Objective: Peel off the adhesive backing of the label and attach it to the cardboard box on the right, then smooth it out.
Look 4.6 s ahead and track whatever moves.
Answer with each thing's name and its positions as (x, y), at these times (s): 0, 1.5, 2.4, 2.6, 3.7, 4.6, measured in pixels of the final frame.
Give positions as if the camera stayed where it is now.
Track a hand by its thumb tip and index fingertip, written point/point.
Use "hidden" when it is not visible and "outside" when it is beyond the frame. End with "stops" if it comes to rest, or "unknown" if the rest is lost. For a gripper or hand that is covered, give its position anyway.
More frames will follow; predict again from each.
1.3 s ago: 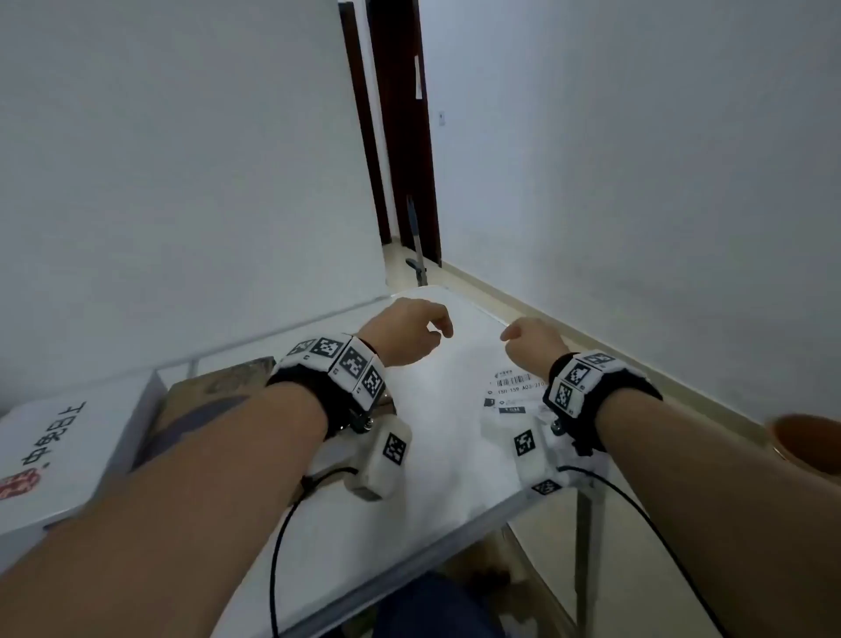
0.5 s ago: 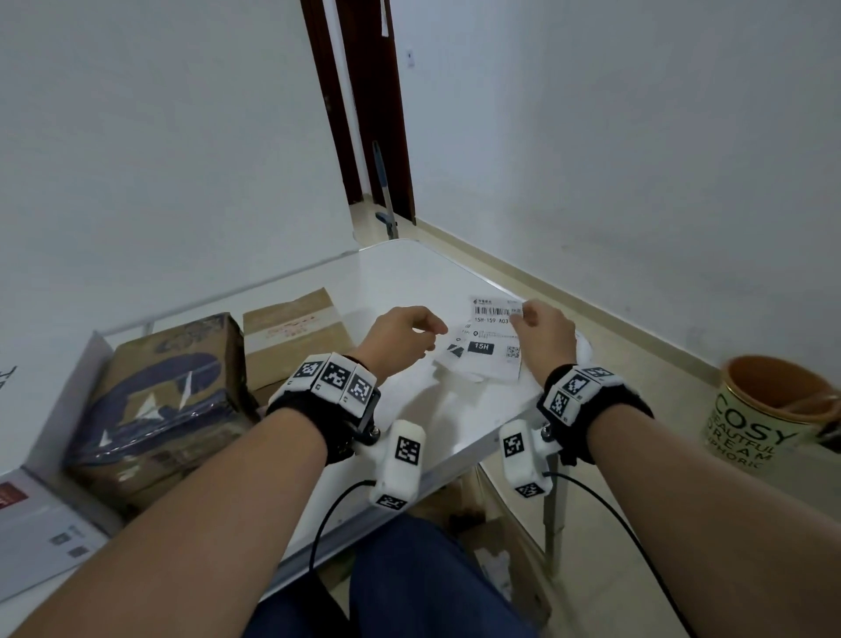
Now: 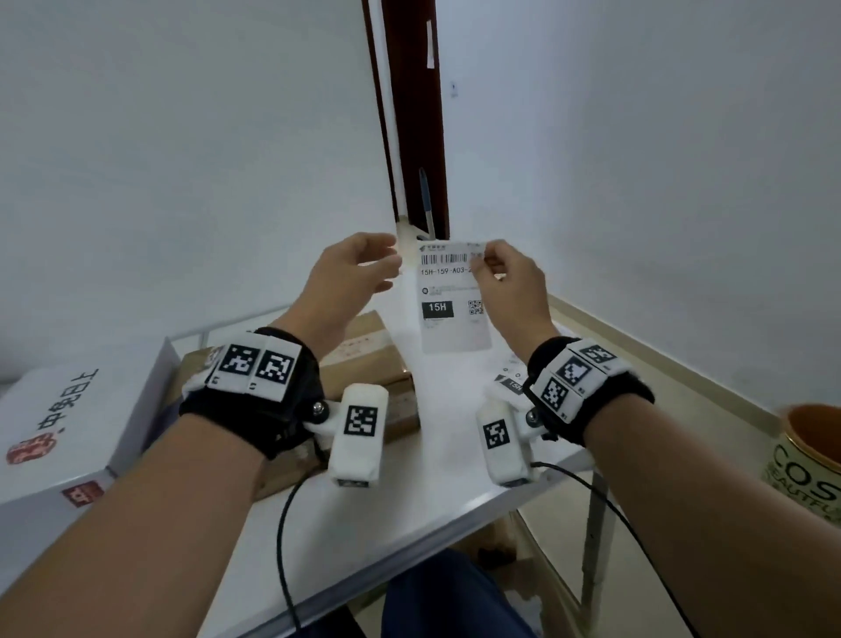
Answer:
white shipping label: (453, 296) hidden (260, 331) (258, 335) (276, 336) (293, 355)
translucent label backing: hidden hidden hidden hidden (254, 311) (274, 316)
left hand: (397, 260)/(396, 244) (250, 281)/(259, 297) (240, 309)/(253, 316) (237, 313)/(251, 321) (241, 320)/(232, 323) (272, 305)/(262, 316)
right hand: (477, 253)/(473, 264) (274, 287)/(252, 283) (255, 305)/(249, 305) (253, 306)/(248, 308) (289, 305)/(287, 304) (280, 294)/(283, 313)

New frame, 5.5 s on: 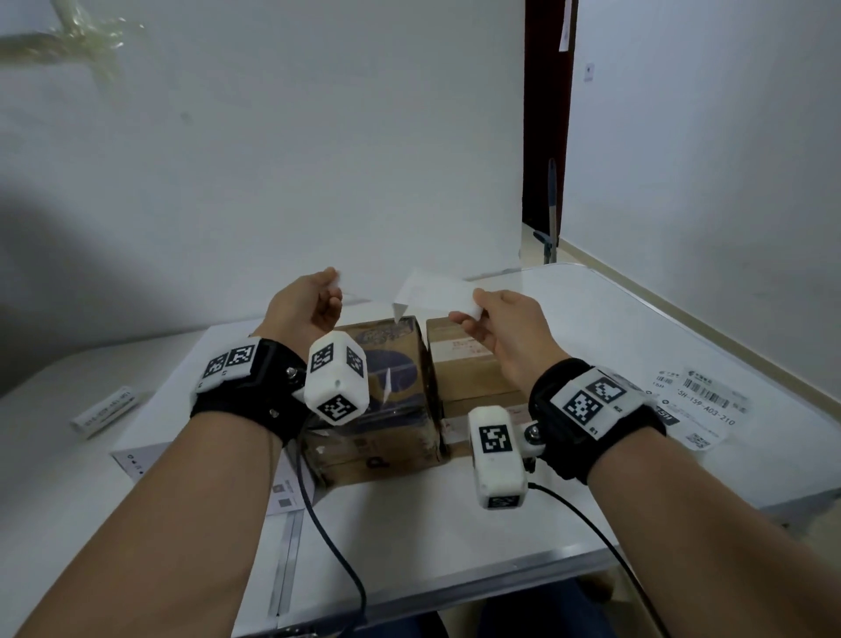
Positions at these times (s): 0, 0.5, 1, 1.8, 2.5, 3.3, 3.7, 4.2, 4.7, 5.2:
white shipping label: (438, 292) (453, 281) (451, 274) (490, 279) (488, 294) (506, 304) (507, 316) (520, 330) (503, 327) (501, 334)
left hand: (337, 273)/(336, 277) (317, 272)/(318, 272) (348, 271)/(339, 262) (469, 277)/(468, 275) (463, 302)/(477, 295) (502, 323)/(502, 305) (493, 345)/(500, 325) (498, 345)/(517, 323) (500, 369)/(510, 356) (496, 373)/(511, 370)
right hand: (477, 292)/(477, 299) (493, 294)/(498, 284) (490, 283)/(491, 274) (525, 252)/(513, 271) (518, 282)/(502, 272) (519, 306)/(510, 273) (513, 315)/(504, 281) (518, 316)/(508, 309) (507, 323)/(500, 296) (503, 328)/(494, 300)

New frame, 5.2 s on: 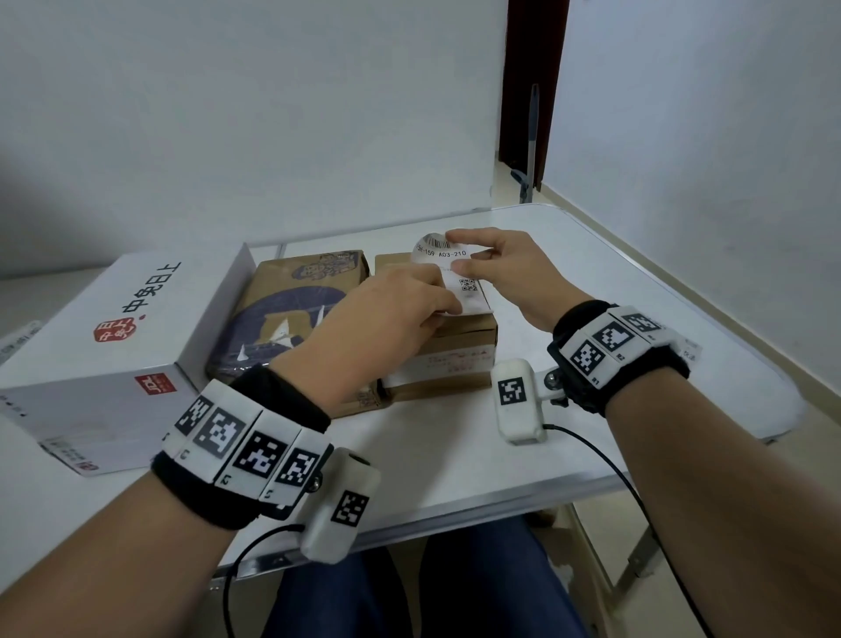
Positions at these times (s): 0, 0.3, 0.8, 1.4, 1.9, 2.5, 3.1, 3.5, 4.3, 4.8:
white shipping label: (451, 272) (451, 274) (451, 280) (453, 283) (456, 284) (471, 289) (467, 299) (465, 300) (473, 300) (475, 299)
small brown cardboard box: (442, 329) (442, 329) (442, 329) (442, 329) (436, 320) (448, 324) (464, 342) (460, 337) (467, 335) (468, 334)
left hand: (440, 314)/(458, 311) (440, 316)/(456, 313) (439, 317)/(459, 314) (439, 316)/(461, 314) (456, 338)/(452, 325) (466, 354)/(483, 299) (452, 362)/(487, 314) stops
right hand: (454, 265)/(448, 234) (454, 269)/(448, 238) (453, 276)/(447, 245) (452, 277)/(448, 247) (447, 276)/(456, 251) (478, 279)/(489, 258) (473, 288)/(442, 295) (475, 272)/(441, 277) (483, 261)/(479, 238) (498, 259)/(505, 233)

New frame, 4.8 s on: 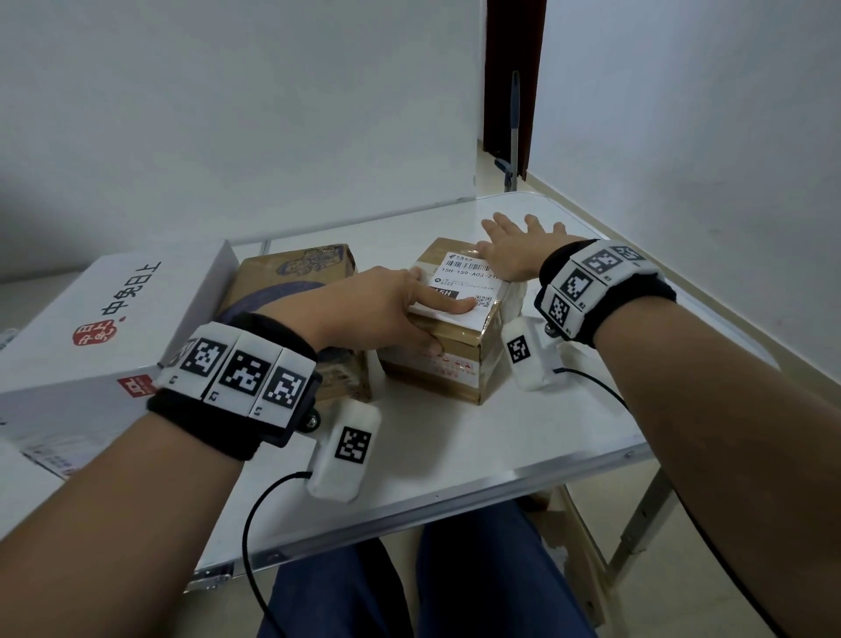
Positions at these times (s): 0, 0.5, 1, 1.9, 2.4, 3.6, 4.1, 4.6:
white shipping label: (460, 288) (474, 283) (485, 278) (475, 289) (477, 287) (486, 293) (480, 285) (445, 281)
small brown cardboard box: (452, 322) (474, 316) (483, 316) (475, 324) (476, 324) (491, 328) (482, 322) (459, 319)
left hand: (439, 345)/(475, 299) (416, 314)/(476, 299) (471, 327)/(477, 291) (453, 336)/(478, 305) (456, 335)/(477, 301) (459, 332)/(475, 300) (460, 320)/(470, 285) (447, 335)/(446, 280)
right hand: (482, 247)/(489, 222) (524, 252)/(528, 234) (516, 269)/(522, 261) (469, 256)/(469, 237) (476, 259)/(476, 236) (512, 282)/(517, 251) (499, 275)/(502, 240) (451, 254)/(443, 215)

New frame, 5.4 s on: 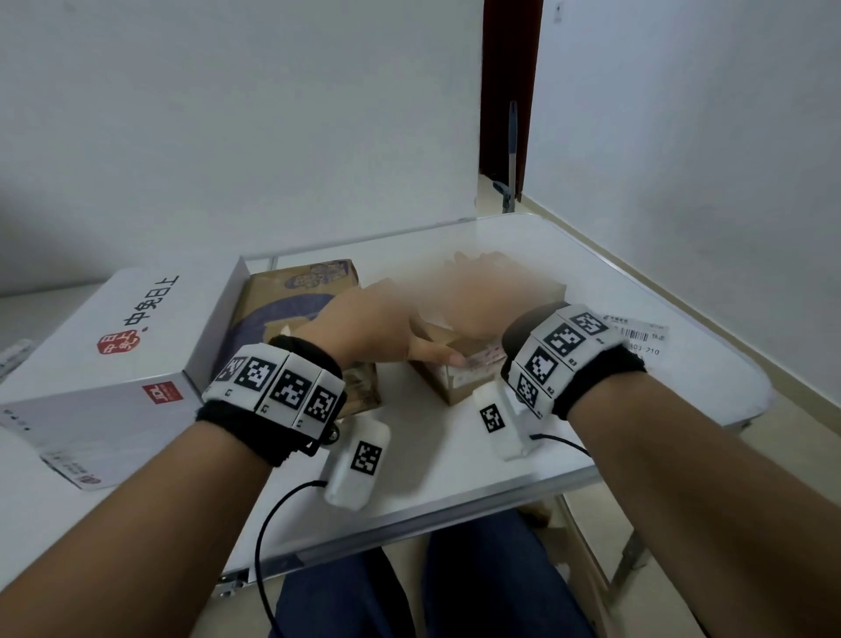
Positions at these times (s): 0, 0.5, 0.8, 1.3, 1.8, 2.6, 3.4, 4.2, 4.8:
white shipping label: hidden hidden (474, 283) (471, 290) (466, 286) (451, 279) (467, 283) (467, 284) (441, 268)
small brown cardboard box: (477, 335) (483, 325) (479, 320) (469, 322) (460, 319) (450, 317) (454, 320) (458, 320) (438, 298)
left hand: (463, 363)/(408, 314) (443, 355)/(403, 308) (457, 352)/(409, 301) (430, 341)/(393, 317) (434, 328)/(392, 302) (427, 331)/(408, 308) (415, 320)/(414, 320) (430, 332)/(418, 300) (415, 314)/(393, 305)
right hand: (440, 288)/(449, 260) (417, 312)/(430, 274) (424, 305)/(429, 269) (425, 309)/(435, 275) (434, 322)/(442, 282) (429, 280)/(444, 254) (418, 294)/(432, 265) (444, 301)/(456, 265) (437, 280)/(446, 252)

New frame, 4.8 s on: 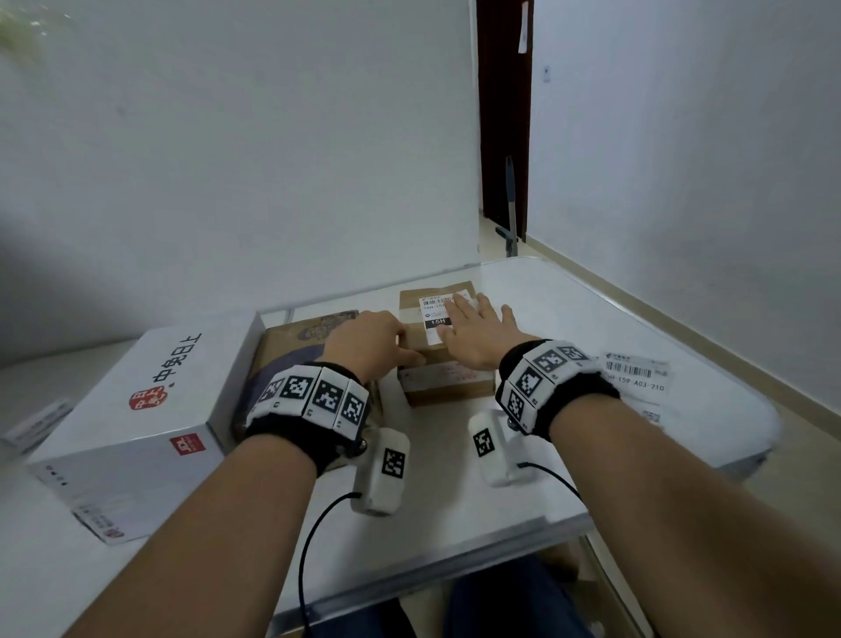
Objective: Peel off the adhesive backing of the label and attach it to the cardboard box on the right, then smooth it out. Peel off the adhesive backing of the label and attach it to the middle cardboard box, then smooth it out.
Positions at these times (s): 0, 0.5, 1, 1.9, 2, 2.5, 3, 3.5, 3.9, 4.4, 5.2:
white shipping label: (635, 385) (635, 385) (635, 385) (600, 349) (584, 333) (380, 283) (254, 292) (248, 288) (262, 291) (275, 293) (280, 310)
left hand: (424, 361)/(403, 352) (422, 357)/(400, 345) (494, 309)/(497, 316) (526, 322)/(532, 324) (508, 304)/(515, 297) (359, 295)/(361, 300) (275, 330)/(280, 337) (278, 322)/(286, 329) (273, 309)/(288, 317) (277, 308)/(291, 320) (288, 322)/(294, 325)
right hand: (443, 327)/(451, 300) (480, 312)/(494, 289) (599, 339)/(587, 312) (626, 304)/(604, 304) (603, 283)/(584, 282) (409, 233)/(395, 231) (324, 262)/(307, 251) (289, 289)/(283, 250) (287, 320)/(281, 312) (314, 311)/(299, 313) (316, 315)/(302, 318)

